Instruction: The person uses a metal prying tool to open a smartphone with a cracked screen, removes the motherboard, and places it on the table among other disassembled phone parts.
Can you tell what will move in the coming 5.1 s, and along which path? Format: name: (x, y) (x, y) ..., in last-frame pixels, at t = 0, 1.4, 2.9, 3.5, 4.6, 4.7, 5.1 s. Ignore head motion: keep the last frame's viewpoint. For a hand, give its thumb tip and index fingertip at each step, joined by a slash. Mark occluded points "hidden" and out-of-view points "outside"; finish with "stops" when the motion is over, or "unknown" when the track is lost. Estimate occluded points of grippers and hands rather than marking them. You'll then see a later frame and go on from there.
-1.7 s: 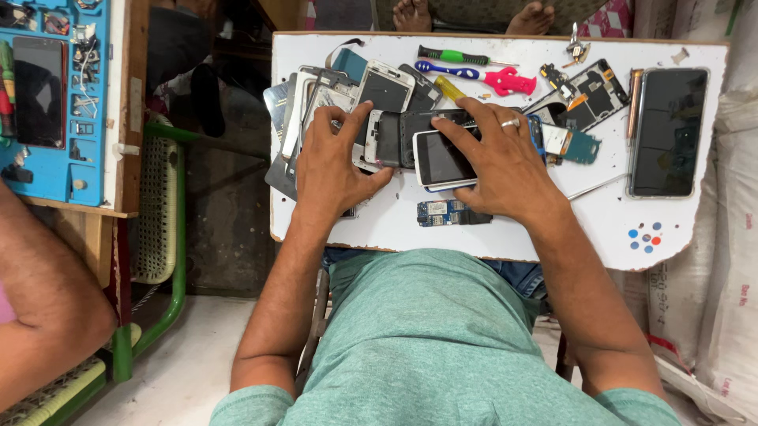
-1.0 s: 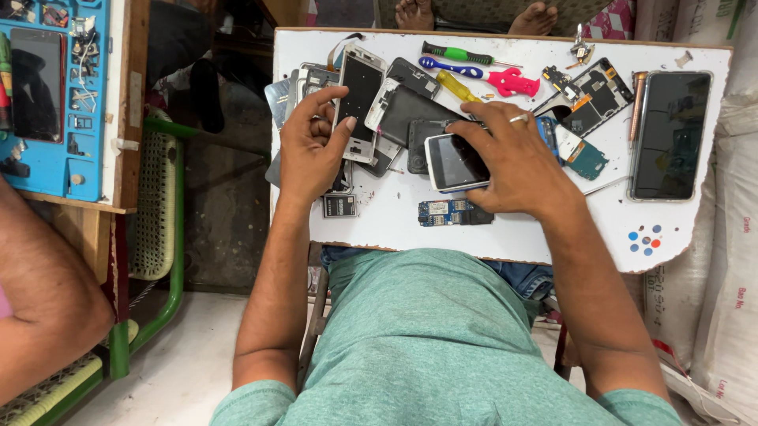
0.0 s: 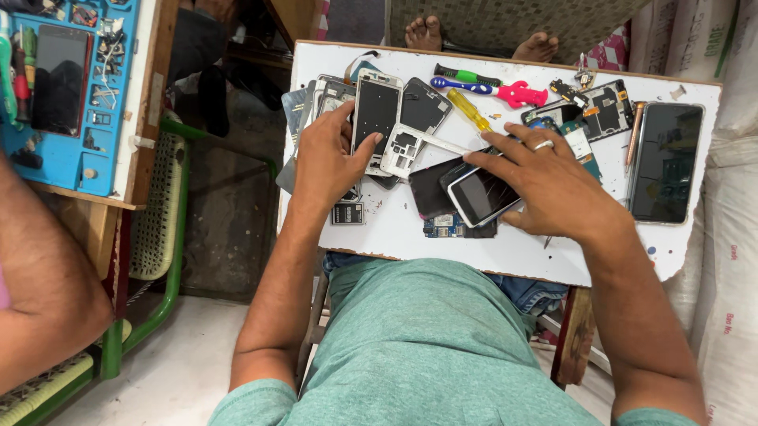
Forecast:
white phone with cracked screen: (493, 189) (492, 193) (534, 178) (491, 141) (475, 127) (476, 127) (466, 127)
white display frame with black panel: (374, 121) (420, 103) stops
white plastic midframe: (412, 151) (427, 153) hidden hidden (406, 213) stops
black phone back cover: (434, 189) (447, 197) (482, 213) (460, 184) stops
black phone chassis with orange strip: (452, 181) hidden (521, 210) (553, 163) stops
blue phone housing: hidden (559, 151) (569, 133) (560, 136) (550, 136) (553, 130) (546, 114)
white phone back cover: hidden hidden (525, 212) (541, 145) (533, 139) (535, 133) (527, 121)
metal tweezers: (608, 203) (608, 203) hidden hidden (633, 190) (637, 187) (666, 173)
left hand: (376, 136)/(354, 98) (376, 137)/(395, 102) (480, 235)/(492, 164) (478, 215)/(472, 144) (465, 95)/(489, 98) (464, 92)/(485, 95) (463, 85)/(471, 92)
right hand: (507, 219)/(467, 152) (452, 191)/(467, 144) (554, 201)/(548, 153) (548, 157)/(571, 141) (585, 217)/(591, 209) (584, 214)/(589, 209) (572, 205)/(580, 195)

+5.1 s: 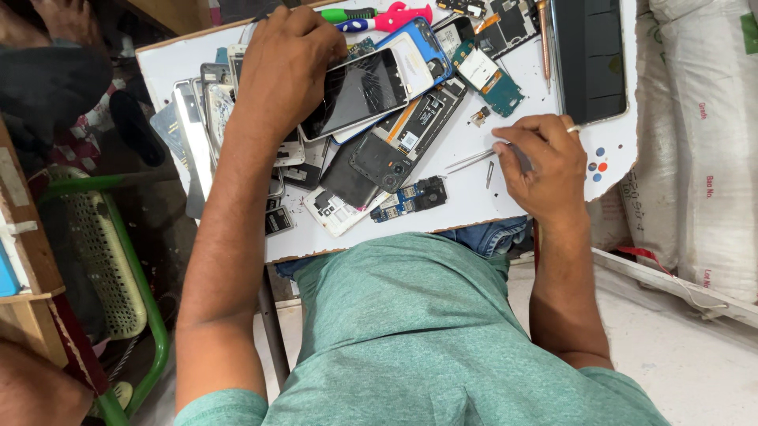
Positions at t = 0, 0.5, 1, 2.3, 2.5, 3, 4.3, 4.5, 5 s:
white phone with cracked screen: (351, 96) (340, 95) (322, 106) stops
blue phone housing: (426, 51) (409, 55) stops
white phone back cover: (411, 66) (396, 70) stops
metal tweezers: (476, 159) (492, 151) (510, 142) stops
left hand: (321, 52)/(333, 55) (374, 128)/(376, 109) (419, 205)/(421, 185) (414, 196)/(414, 166) (418, 197)/(415, 165) (412, 191)/(413, 178) (418, 195)/(416, 176) (420, 201)/(419, 180) (420, 202)/(417, 179)
right hand: (494, 144)/(496, 131) (476, 123)/(477, 102) (476, 122)/(478, 105) (423, 175)/(424, 153) (421, 179)/(422, 160) (417, 183)/(424, 172) (421, 174)/(427, 168) (421, 177)/(428, 173) (422, 179)/(428, 177)

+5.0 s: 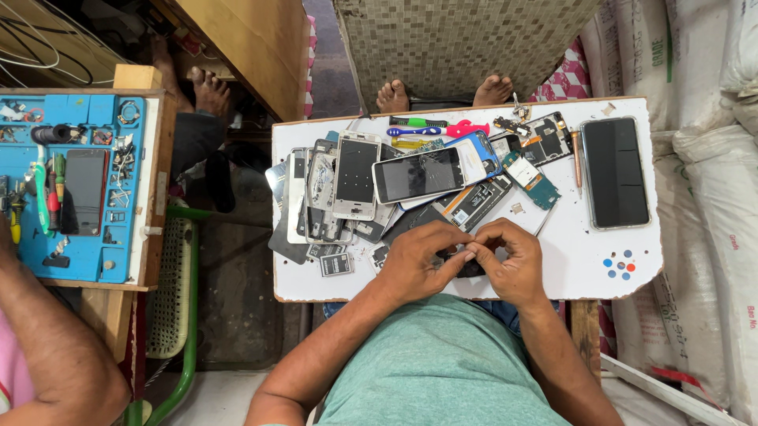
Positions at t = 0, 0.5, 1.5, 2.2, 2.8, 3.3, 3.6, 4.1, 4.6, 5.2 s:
left hand: (470, 257)/(469, 240) (472, 264)/(468, 250) (466, 256)/(465, 237) (459, 247)/(464, 237) (461, 249)/(464, 236) (460, 247)/(459, 236) (462, 248)/(466, 228) stops

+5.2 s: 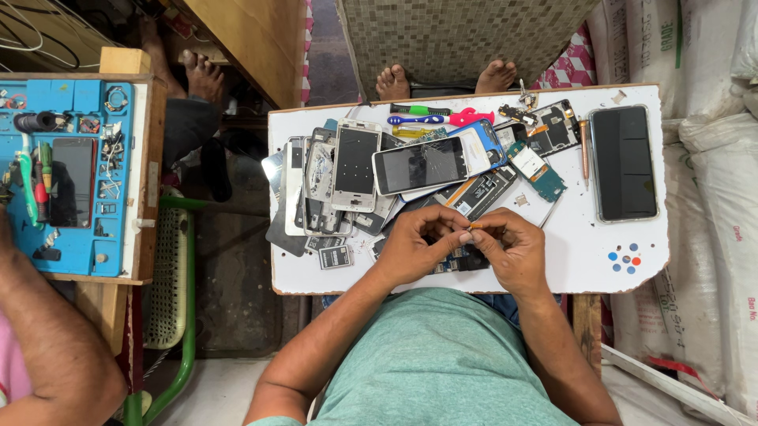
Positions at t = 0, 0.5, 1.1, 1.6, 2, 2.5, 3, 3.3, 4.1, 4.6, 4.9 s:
left hand: (467, 240)/(465, 227) (465, 233)/(471, 223) (467, 232)/(469, 225) (471, 229)/(470, 219) (478, 237)/(482, 225) (473, 234)/(480, 223) (472, 238)/(479, 218) (471, 231)/(475, 220) (466, 224)/(468, 210) stops

